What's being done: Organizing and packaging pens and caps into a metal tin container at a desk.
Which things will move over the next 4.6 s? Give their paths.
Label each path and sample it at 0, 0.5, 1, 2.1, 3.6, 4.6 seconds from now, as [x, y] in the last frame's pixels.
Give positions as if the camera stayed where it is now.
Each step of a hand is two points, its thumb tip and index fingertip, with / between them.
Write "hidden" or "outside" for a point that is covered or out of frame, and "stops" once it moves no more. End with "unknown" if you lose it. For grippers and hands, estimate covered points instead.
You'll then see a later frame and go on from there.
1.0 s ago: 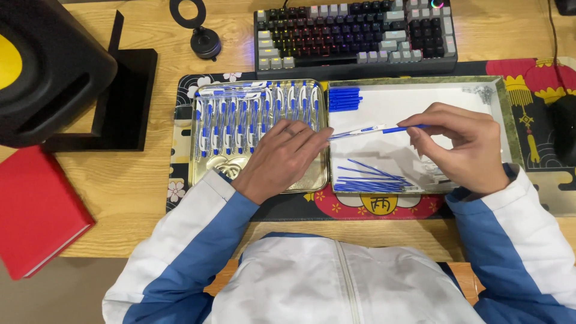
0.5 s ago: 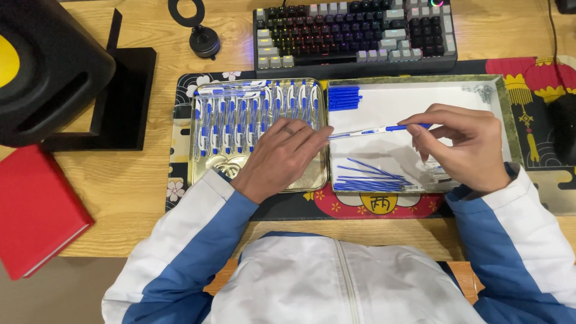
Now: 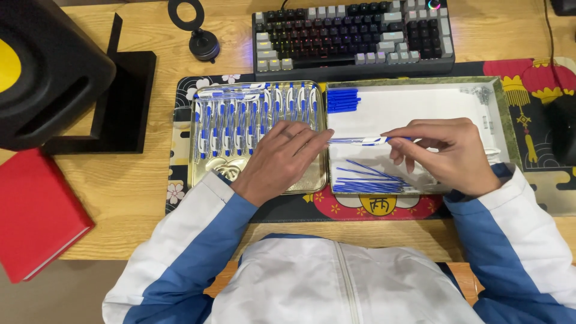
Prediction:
clear pen with white clip and blue accents: [360, 141] [361, 152] [362, 157] [359, 165] [228, 106] [229, 102]
blue pen plunger: [396, 140] [387, 154] hidden hidden hidden hidden
left hand: [324, 146]/[329, 133] [317, 144]/[333, 135] [319, 148]/[335, 139] [348, 178]/[348, 166] [208, 115]/[211, 108] [201, 111]/[205, 105]
right hand: [391, 143]/[385, 140] [383, 166]/[366, 144] [385, 169]/[361, 154] [368, 161]/[351, 162] [363, 154]/[350, 157] [360, 160]/[348, 163]

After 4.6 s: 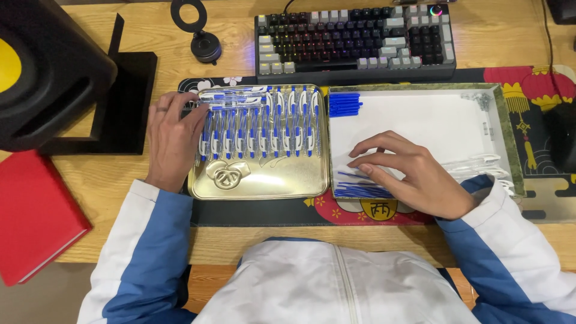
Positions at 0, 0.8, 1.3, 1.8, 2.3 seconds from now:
empty clear pen barrel with white clip: hidden hidden hidden [450, 164] [437, 135]
left hand: [203, 113]/[207, 108] [207, 109]/[206, 106] [217, 109]/[213, 109] [255, 125]/[254, 123] [279, 134]/[280, 130]
right hand: [363, 166]/[350, 168] [372, 157]/[351, 170] [426, 151]/[421, 143] [456, 165]/[451, 161] [433, 142]/[434, 131]

